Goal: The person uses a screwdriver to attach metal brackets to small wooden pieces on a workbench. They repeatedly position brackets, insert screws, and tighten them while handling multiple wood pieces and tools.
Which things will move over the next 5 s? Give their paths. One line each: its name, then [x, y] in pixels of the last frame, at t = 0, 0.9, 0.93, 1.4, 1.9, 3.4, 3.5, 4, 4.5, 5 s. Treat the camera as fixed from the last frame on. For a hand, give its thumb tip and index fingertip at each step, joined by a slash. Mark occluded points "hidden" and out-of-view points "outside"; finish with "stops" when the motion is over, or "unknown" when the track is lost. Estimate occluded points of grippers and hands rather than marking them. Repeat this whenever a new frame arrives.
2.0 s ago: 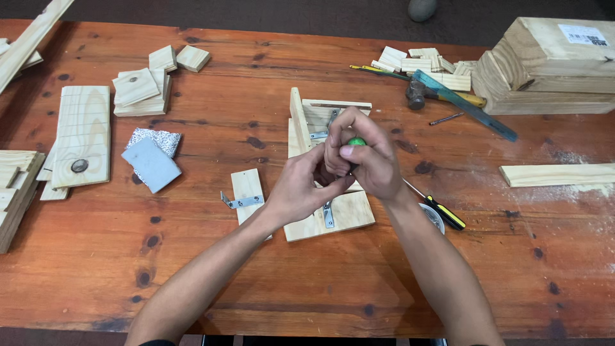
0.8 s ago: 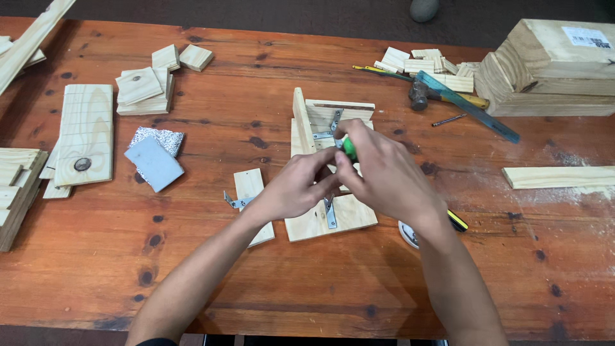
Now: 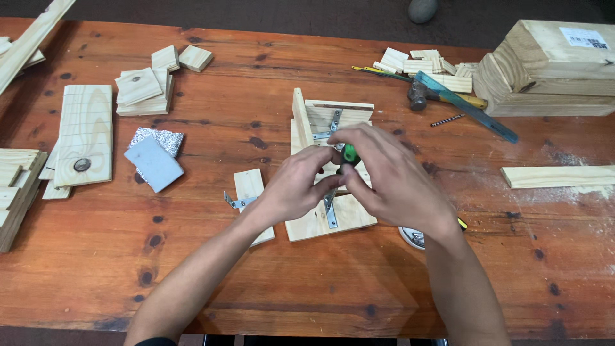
green and black screwdriver: [348, 158] [348, 158] [348, 157] [347, 156] [345, 164] [332, 161] [315, 153] [287, 185] [304, 192] [315, 193]
metal L-bracket: [330, 210] [330, 210] [330, 210] [330, 210] [330, 210] [330, 210] [330, 210] [326, 195] [336, 209] [336, 209]
left hand: [343, 179]/[340, 166] [351, 184]/[340, 163] [349, 181]/[342, 162] [352, 181]/[334, 165] [346, 185]/[331, 168] [352, 183]/[312, 168] [337, 167]/[308, 162] [306, 181]/[300, 219] [315, 187]/[317, 204] [322, 189]/[321, 207]
right hand: [347, 167]/[326, 137] [340, 159]/[336, 144] [340, 160]/[335, 142] [336, 157]/[340, 145] [333, 161]/[336, 154] [323, 185]/[338, 143] [335, 181]/[344, 150] [323, 204]/[334, 199] [353, 212]/[349, 203] [406, 220]/[408, 210]

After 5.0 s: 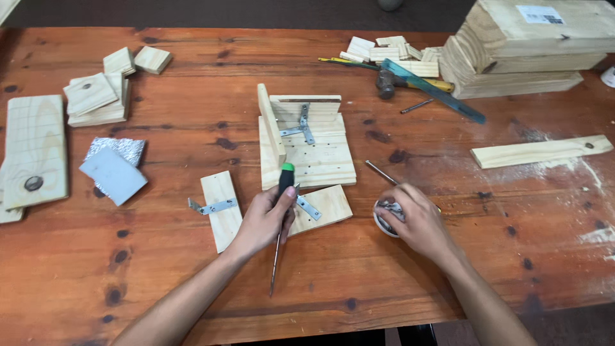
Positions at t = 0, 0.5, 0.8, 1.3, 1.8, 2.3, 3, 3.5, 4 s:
green and black screwdriver: [284, 192] [291, 190] [331, 182] [326, 192] [318, 186] stops
small wooden board with screw holes: [317, 210] [317, 210] [317, 210] [317, 210] [317, 210] [317, 210] [317, 210] [294, 217] [297, 234]
metal L-bracket: [306, 205] [306, 205] [303, 203] [256, 188] [255, 178] [231, 167] [228, 161] stops
small wooden board with metal bracket: [223, 209] [223, 209] [223, 209] [223, 209] [223, 209] [223, 209] [215, 221] [211, 232] [216, 240]
left hand: [291, 187]/[292, 207] [304, 203]/[301, 202] [305, 201]/[295, 187] [252, 182]/[258, 176] [251, 182]/[250, 182] [207, 168]/[206, 172] [207, 209]/[214, 204] [202, 213]/[204, 219] [218, 211]/[222, 210]
right hand: [380, 211]/[381, 201] [303, 184]/[298, 177] [347, 158]/[341, 163] [333, 176]/[338, 167] [272, 192]/[268, 183] [249, 159]/[242, 159] [238, 156]/[236, 155] [291, 244]/[281, 204] [302, 256]/[279, 223]

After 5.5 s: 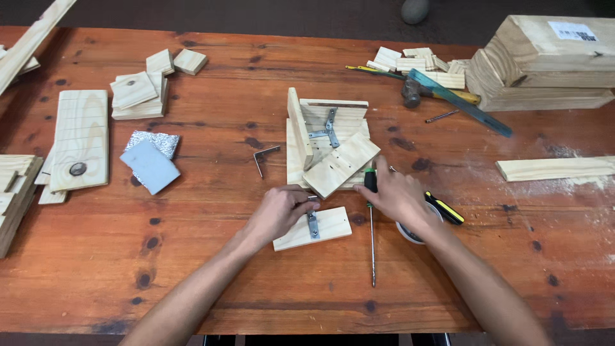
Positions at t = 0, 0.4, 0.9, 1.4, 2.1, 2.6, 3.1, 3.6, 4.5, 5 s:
green and black screwdriver: [371, 192] [373, 170] [326, 163] [325, 161] [322, 159] [321, 160] [327, 169] [326, 161] [320, 156] [326, 160]
left hand: [314, 206]/[306, 212] [306, 184]/[309, 176] [319, 185]/[319, 187] [314, 182]/[315, 185] [320, 187]/[316, 180] [317, 182]/[323, 185] [330, 193]/[322, 179] [325, 188]/[313, 176] [317, 179]/[318, 171] [318, 186]/[314, 182]
right hand: [359, 191]/[376, 170] [365, 167]/[380, 139] [314, 166]/[322, 134] [311, 165]/[320, 132] [301, 153]/[304, 137] [306, 164]/[299, 136] [313, 161]/[314, 148] [307, 158]/[332, 149] [307, 153]/[304, 126] [300, 158]/[323, 129]

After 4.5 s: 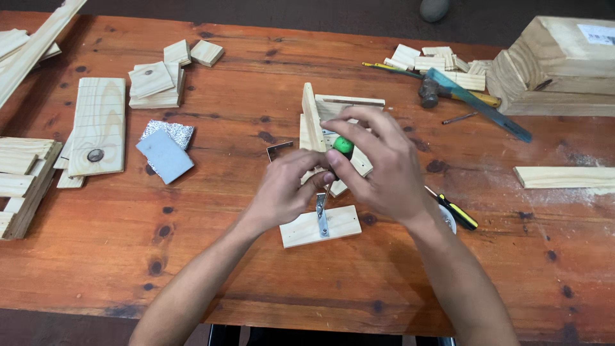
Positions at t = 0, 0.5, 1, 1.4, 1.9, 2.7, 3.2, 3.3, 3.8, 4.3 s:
green and black screwdriver: [339, 154] [345, 158] [325, 152] [327, 154] [335, 156] [330, 156] stops
left hand: [333, 176]/[333, 169] [333, 184]/[329, 180] [332, 174]/[328, 163] [327, 175]/[325, 166] [329, 183]/[319, 178] [331, 180]/[330, 173] [329, 183]/[316, 173] [332, 190]/[324, 165] [337, 190]/[332, 189] [329, 182]/[328, 174]
right hand: [327, 150]/[325, 122] [318, 155]/[344, 126] [316, 155]/[327, 138] [336, 148]/[324, 125] [310, 156]/[340, 136] [334, 154]/[318, 127] [311, 162]/[307, 128] [313, 163]/[303, 120] [308, 164]/[317, 132] [333, 162]/[315, 133]

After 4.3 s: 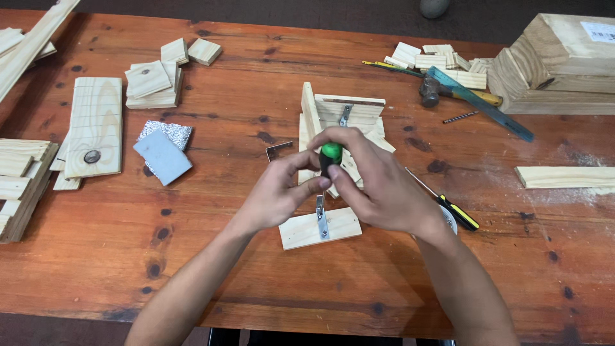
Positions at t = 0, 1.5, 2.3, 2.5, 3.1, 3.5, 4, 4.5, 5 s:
green and black screwdriver: [330, 161] [380, 155] [357, 184] [379, 196] [402, 185] [421, 176] [348, 175] [344, 182] [345, 186]
small wooden board with metal bracket: [320, 229] [323, 229] [324, 232] [340, 230] [330, 229] [319, 234] stops
left hand: [329, 184]/[328, 176] [315, 214]/[318, 213] [327, 196]/[321, 205] [340, 211]/[334, 212] [319, 206]/[317, 198] [316, 205]/[309, 200] [336, 214]/[337, 206] [331, 204]/[329, 207] [331, 208]/[322, 212]
right hand: [333, 165]/[314, 136] [378, 130]/[375, 111] [337, 205]/[337, 199] [357, 215]/[356, 208] [436, 214]/[431, 200] [412, 163]/[393, 158] [333, 160]/[317, 158] [329, 169]/[312, 170] [330, 174]/[312, 174]

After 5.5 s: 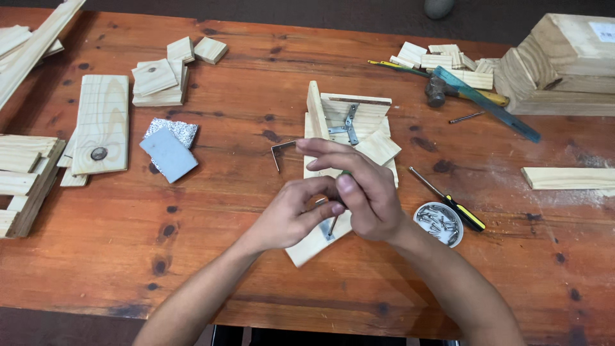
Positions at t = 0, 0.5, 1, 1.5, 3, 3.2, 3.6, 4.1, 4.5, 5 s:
green and black screwdriver: [342, 187] [343, 195] [351, 207] [360, 204] [354, 183] [362, 182] [358, 179] [362, 181] [371, 182] [381, 176]
small wooden board with metal bracket: [322, 237] [323, 242] [319, 241] [323, 235] [339, 216] [348, 221] stops
left hand: [345, 209]/[342, 207] [344, 224]/[331, 191] [299, 294]/[314, 207] [287, 250]/[302, 197] [324, 232]/[327, 196] [332, 227]/[335, 193] [355, 199]/[344, 192] [358, 201]/[346, 189] [361, 196]/[364, 197] [369, 194]/[368, 190]
right hand: [344, 173]/[309, 165] [327, 175]/[343, 181] [337, 186]/[354, 198] [346, 195]/[347, 194] [339, 192]/[349, 172] [344, 185]/[355, 166] [337, 190]/[357, 166] [336, 194]/[371, 166] [371, 195]/[361, 168] [376, 183]/[375, 164]

